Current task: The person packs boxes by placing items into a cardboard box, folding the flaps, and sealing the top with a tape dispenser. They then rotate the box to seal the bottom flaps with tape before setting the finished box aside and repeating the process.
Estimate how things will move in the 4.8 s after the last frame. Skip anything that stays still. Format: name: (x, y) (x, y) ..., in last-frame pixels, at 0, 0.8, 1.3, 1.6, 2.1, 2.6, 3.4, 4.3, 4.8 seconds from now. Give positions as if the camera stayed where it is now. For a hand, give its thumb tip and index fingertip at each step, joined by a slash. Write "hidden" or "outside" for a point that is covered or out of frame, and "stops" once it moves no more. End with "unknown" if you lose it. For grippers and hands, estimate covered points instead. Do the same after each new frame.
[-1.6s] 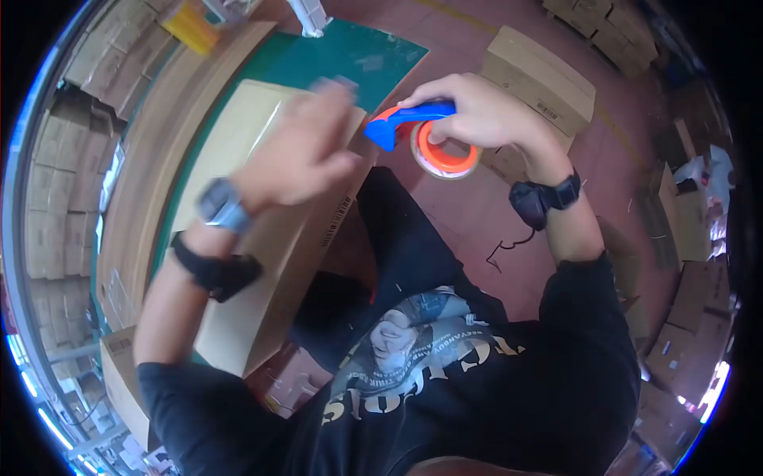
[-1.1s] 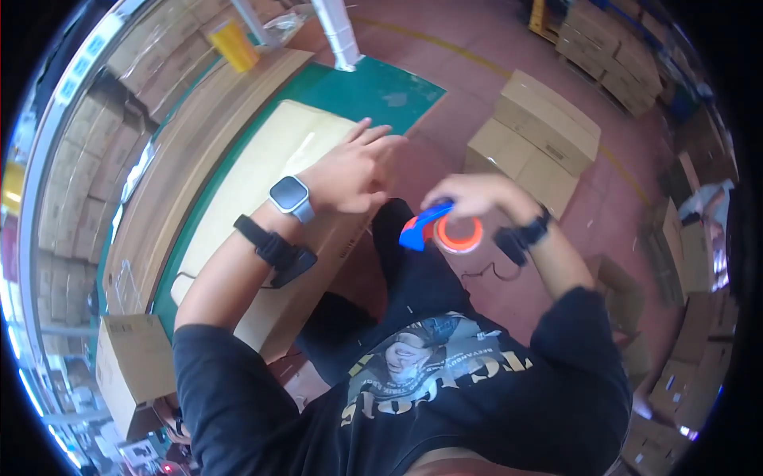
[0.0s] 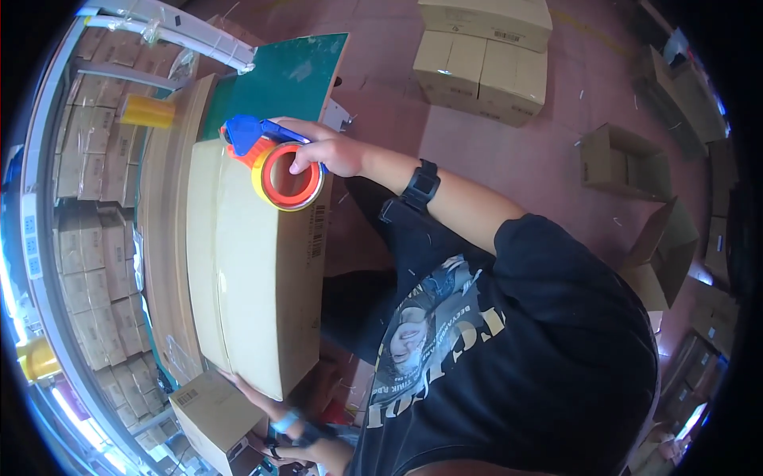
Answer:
blue and orange tape dispenser: (277, 161) (612, 143) (553, 81) (456, 83) (440, 45) (412, 181) (237, 111) (249, 111) (244, 114)
long sealed cardboard box: (256, 262) (514, 129) (490, 39) (488, 37) (477, 40) (462, 57) hidden hidden hidden
left hand: (233, 379)/(228, 364) (374, 166)/(383, 161) (401, 51)/(382, 52) (408, 183)/(403, 168) (389, 199)/(384, 185) (402, 207)/(391, 196) (243, 372)/(242, 371) (246, 366)/(248, 369) (245, 365)/(248, 368)
right hand: (295, 170)/(258, 132) (615, 165)/(607, 143) (550, 93)/(565, 74) (469, 94)/(472, 76) (446, 53)/(454, 39) (428, 170)/(420, 169) (239, 115)/(239, 115) (253, 113)/(251, 110) (249, 115)/(247, 111)

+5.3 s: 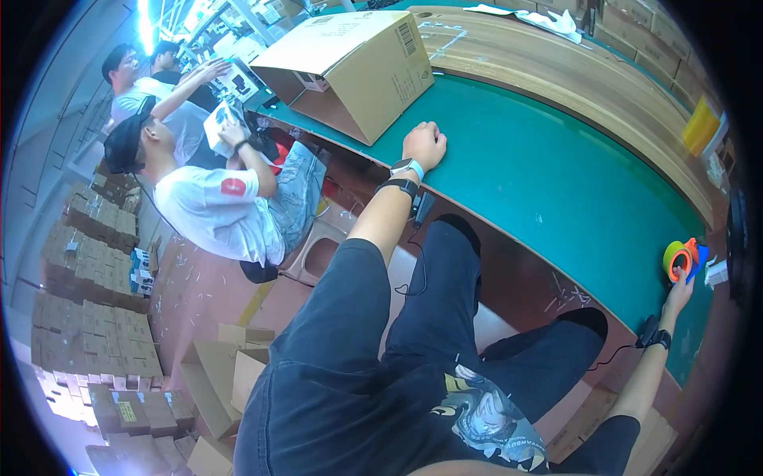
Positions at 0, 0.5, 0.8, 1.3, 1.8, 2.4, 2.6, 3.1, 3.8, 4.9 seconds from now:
blue and orange tape dispenser: (684, 259) (686, 260) (686, 262) (688, 259) (689, 260) (687, 268) (687, 269) (690, 271) (677, 243) (687, 259)
cardboard box of packaged products: (348, 71) (348, 71) (348, 71) (348, 71) (348, 71) (359, 59) (358, 58) (360, 59) (358, 58) (355, 64)
left hand: (443, 135)/(436, 135) (444, 134)/(437, 134) (444, 135)/(438, 135) (445, 135)/(439, 135) (444, 135)/(439, 136) (394, 114)/(382, 119) (401, 120)/(390, 126) (403, 123)/(393, 126) (388, 118)/(377, 120) (402, 122)/(389, 128)
right hand: (682, 267)/(684, 262) (683, 268)/(685, 262) (684, 268)/(686, 262) (685, 267)/(687, 261) (686, 267)/(688, 261) (685, 274)/(686, 268) (686, 275)/(687, 268) (688, 278)/(691, 273) (673, 253)/(683, 254) (685, 267)/(685, 262)

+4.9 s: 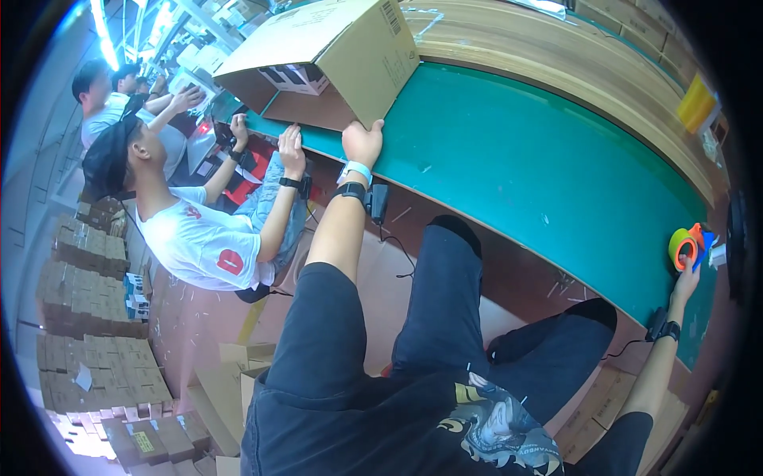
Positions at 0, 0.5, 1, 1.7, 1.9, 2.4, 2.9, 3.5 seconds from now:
blue and orange tape dispenser: (690, 246) (690, 247) (690, 248) (699, 263) (670, 221) (676, 220) (685, 245) (691, 238)
cardboard box of packaged products: (324, 59) (323, 63) (325, 60) (345, 56) (333, 77) (367, 57) (337, 52) (325, 70)
left hand: (381, 121)/(366, 128) (380, 122)/(366, 130) (379, 122)/(364, 130) (388, 124)/(374, 130) (364, 132)/(349, 137) (364, 110)/(347, 119) (384, 120)/(372, 125) (382, 121)/(369, 126)
right hand: (688, 255)/(688, 249) (689, 255)/(690, 249) (690, 256)/(691, 249) (693, 266)/(695, 259) (670, 232)/(671, 229) (675, 232)/(681, 232) (685, 253)/(686, 246) (689, 246)/(689, 240)

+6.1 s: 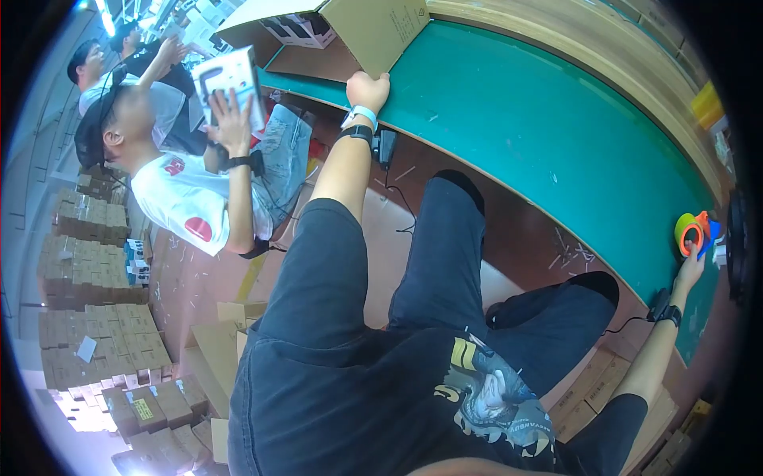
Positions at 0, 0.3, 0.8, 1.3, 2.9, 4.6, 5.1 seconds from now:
left hand: (387, 74)/(371, 80) (384, 73)/(369, 78) (347, 78)/(348, 74) (365, 84)/(369, 86) stops

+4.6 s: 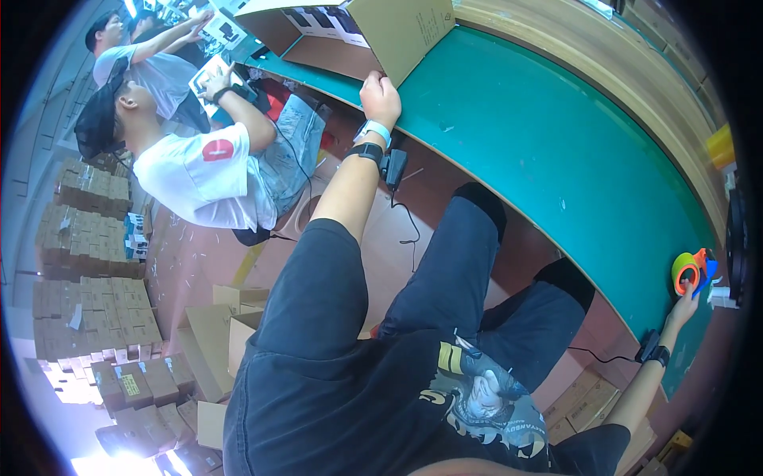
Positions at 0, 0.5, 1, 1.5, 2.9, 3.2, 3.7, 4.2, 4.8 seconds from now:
blue and orange tape dispenser: (693, 271) (683, 267) (684, 265) (684, 270) (686, 293) (685, 279) (678, 270) (633, 285) (531, 305)
cardboard box of packaged products: (355, 33) (354, 11) (357, 4) (368, 1) (367, 5) outside (402, 16) (588, 121) (549, 51)
left hand: (382, 76)/(385, 76) (383, 81)/(384, 80) (382, 77)/(384, 77) (379, 79)/(382, 81) (376, 24)/(389, 23) (413, 52)/(406, 57) (474, 79)/(462, 74) (691, 95)/(678, 87) outside
right hand: (691, 280)/(690, 275) (682, 279)/(684, 273) (684, 276)/(685, 271) (685, 280)/(687, 274) (683, 300)/(686, 293) (683, 288)/(685, 281) (680, 280)/(683, 274) (685, 272)/(677, 266) (528, 319)/(527, 310)

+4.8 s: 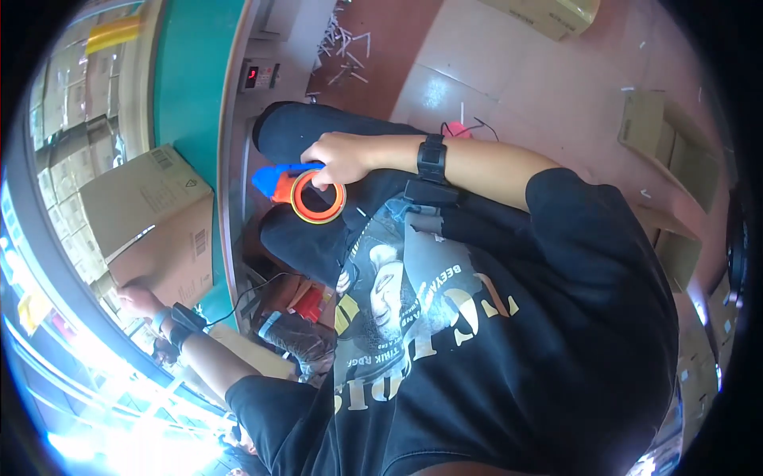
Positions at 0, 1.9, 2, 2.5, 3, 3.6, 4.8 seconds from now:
blue and orange tape dispenser: (302, 190) hidden (103, 69) (95, 125) (95, 78) (70, 122) (127, 215)
cardboard box of packaged products: (153, 226) (154, 270) (154, 263) (156, 228) (161, 207) (168, 216) (173, 224)
left hand: (113, 287)/(119, 287) (170, 304)/(153, 300) (173, 298)/(158, 288) (167, 292)/(165, 274) (157, 271)/(152, 280) (154, 239)/(151, 257) (157, 240)/(148, 243)

